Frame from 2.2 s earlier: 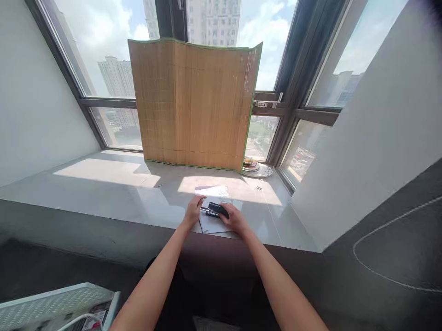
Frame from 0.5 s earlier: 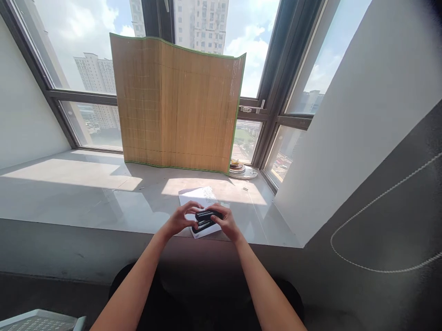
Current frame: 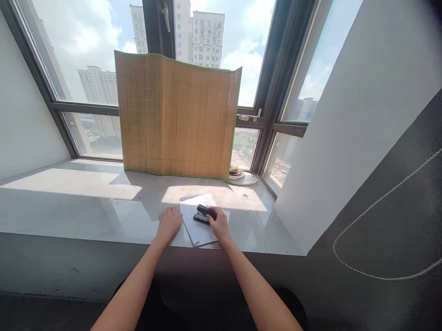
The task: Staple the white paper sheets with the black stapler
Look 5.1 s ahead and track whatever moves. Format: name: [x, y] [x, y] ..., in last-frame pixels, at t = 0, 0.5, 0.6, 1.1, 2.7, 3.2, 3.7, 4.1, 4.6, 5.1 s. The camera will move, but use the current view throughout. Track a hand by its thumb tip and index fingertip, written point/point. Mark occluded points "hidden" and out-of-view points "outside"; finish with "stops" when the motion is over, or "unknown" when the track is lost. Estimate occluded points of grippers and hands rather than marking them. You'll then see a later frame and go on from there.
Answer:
black stapler with orange button: [204, 215] [246, 221] [246, 221] [178, 218] [178, 218] [178, 218] [178, 218] [178, 218] [190, 218] [213, 223]
white paper sheets: [201, 222] [241, 225] [241, 225] [242, 226] [176, 221] [176, 221] [176, 221] [175, 220] [188, 219] [212, 226]
left hand: [179, 213]/[177, 208] [178, 213]/[177, 209] [178, 213]/[177, 210] [178, 214]/[178, 211] [150, 211]/[154, 207] [155, 209]/[153, 203] [155, 209]/[153, 203] [157, 209]/[161, 204] [180, 215]/[183, 211] [201, 221]/[205, 212]
right hand: [207, 215]/[206, 209] [247, 221]/[248, 217] [249, 217]/[251, 215] [239, 201]/[240, 196] unknown

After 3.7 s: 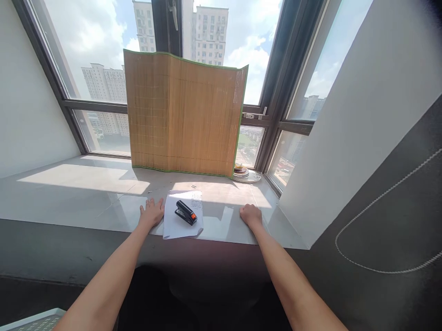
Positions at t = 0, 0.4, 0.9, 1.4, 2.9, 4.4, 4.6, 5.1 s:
black stapler with orange button: [186, 212] [186, 212] [196, 213] [219, 219] [240, 212] [234, 201] stops
white paper sheets: [183, 216] [182, 216] [194, 215] [217, 222] [221, 223] [221, 210] stops
left hand: [163, 205]/[161, 199] [166, 205]/[169, 200] [187, 211]/[190, 207] [208, 217]/[211, 208] [222, 221]/[217, 207] [224, 214]/[233, 209] stops

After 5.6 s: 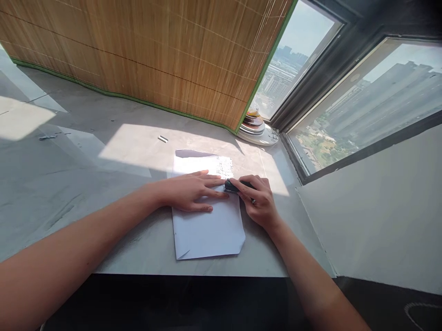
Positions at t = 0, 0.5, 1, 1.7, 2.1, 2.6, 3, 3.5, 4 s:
black stapler with orange button: [234, 188] [235, 186] [249, 179] [210, 187] [209, 192] stops
left hand: [213, 210]/[230, 200] [211, 209]/[229, 201] [210, 208]/[230, 191] [198, 161]/[204, 163] [198, 161]/[205, 163] [199, 159]/[204, 162] [201, 157]/[203, 162] [190, 146]/[193, 146] [187, 135]/[198, 140]
right hand: [242, 190]/[228, 179] [243, 189]/[228, 178] [250, 183]/[249, 165] [211, 195]/[208, 178] [213, 197]/[208, 180] [235, 188]/[216, 188] [231, 188]/[223, 194] [229, 191]/[219, 192] [214, 202]/[210, 187]

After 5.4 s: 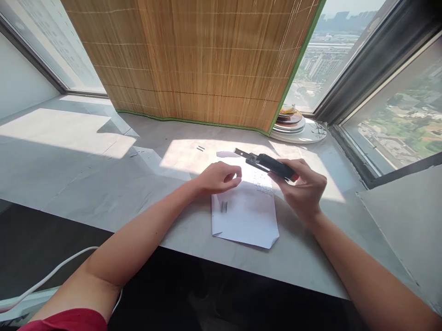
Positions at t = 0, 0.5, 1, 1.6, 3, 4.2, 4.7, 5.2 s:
black stapler with orange button: [269, 166] [269, 168] [265, 168] [239, 195] [239, 200] [240, 202] [260, 177] [256, 180]
silver staple strip: [224, 207] [227, 206] [231, 204] [237, 164] [304, 163] [310, 158] stops
silver staple strip: [201, 148] [201, 148] [201, 148] [201, 148] [202, 148] [225, 149] [230, 154] [238, 174]
left hand: [242, 182]/[238, 184] [234, 212]/[225, 204] [234, 201]/[231, 204] [236, 159]/[231, 163] [200, 150]/[205, 145] [225, 150]/[229, 149] [233, 158]/[233, 152] [241, 179]/[242, 177]
right hand: [272, 173]/[275, 164] [270, 173]/[271, 163] [268, 174]/[269, 164] [247, 203]/[246, 193] [307, 159]/[304, 163] [245, 217]/[234, 194] [261, 182]/[258, 168] [257, 184]/[252, 174]

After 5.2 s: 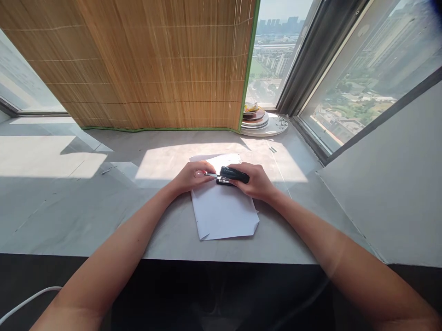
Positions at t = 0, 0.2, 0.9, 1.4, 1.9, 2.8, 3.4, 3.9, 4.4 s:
black stapler with orange button: [233, 177] [232, 176] [230, 184] [228, 182] [224, 180] [235, 197] stops
white paper sheets: [223, 199] [223, 199] [223, 199] [223, 199] [223, 199] [269, 211] [240, 208] [240, 200] [186, 207]
silver staple strip: [272, 149] [272, 149] [272, 149] [272, 149] [272, 149] [272, 149] [272, 149] [218, 149] [169, 149]
left hand: [215, 178]/[216, 176] [214, 179]/[218, 176] [219, 186]/[218, 173] [215, 180]/[214, 175] [211, 168]/[209, 170] [177, 145]/[172, 163] [169, 150]/[165, 165] [156, 144]/[161, 164] [138, 143]/[150, 163]
right hand: [231, 180]/[225, 171] [230, 180]/[224, 171] [228, 188]/[223, 178] [224, 187]/[220, 175] [222, 187]/[218, 172] [264, 163]/[265, 153] [225, 164]/[231, 151] [225, 157]/[235, 146] [173, 161]/[182, 145]

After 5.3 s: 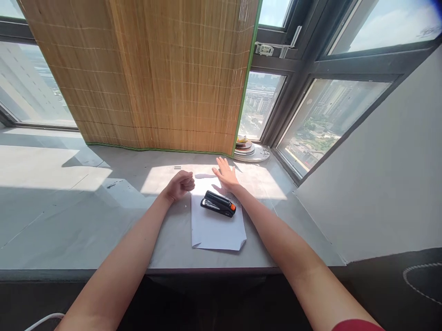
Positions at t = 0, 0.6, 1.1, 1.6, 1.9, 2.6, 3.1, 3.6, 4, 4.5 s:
black stapler with orange button: [218, 204] [217, 204] [217, 202] [219, 202] [219, 202] [219, 202] [219, 203] [220, 201] [227, 189] [225, 190]
left hand: [193, 173]/[179, 182] [207, 188]/[212, 186] [206, 186]/[209, 183] [201, 175]/[203, 179] [201, 176]/[203, 181] [195, 171]/[196, 175] [191, 169]/[193, 173] [190, 160]/[203, 167] [199, 167]/[213, 184] [202, 173]/[213, 186]
right hand: [214, 168]/[217, 159] [215, 215]/[215, 197] [221, 206]/[217, 198] [236, 198]/[252, 198] [237, 201]/[251, 198] [235, 203]/[249, 198] [236, 198]/[251, 197] [220, 204]/[220, 202] [232, 190]/[223, 186] [231, 193]/[219, 193]

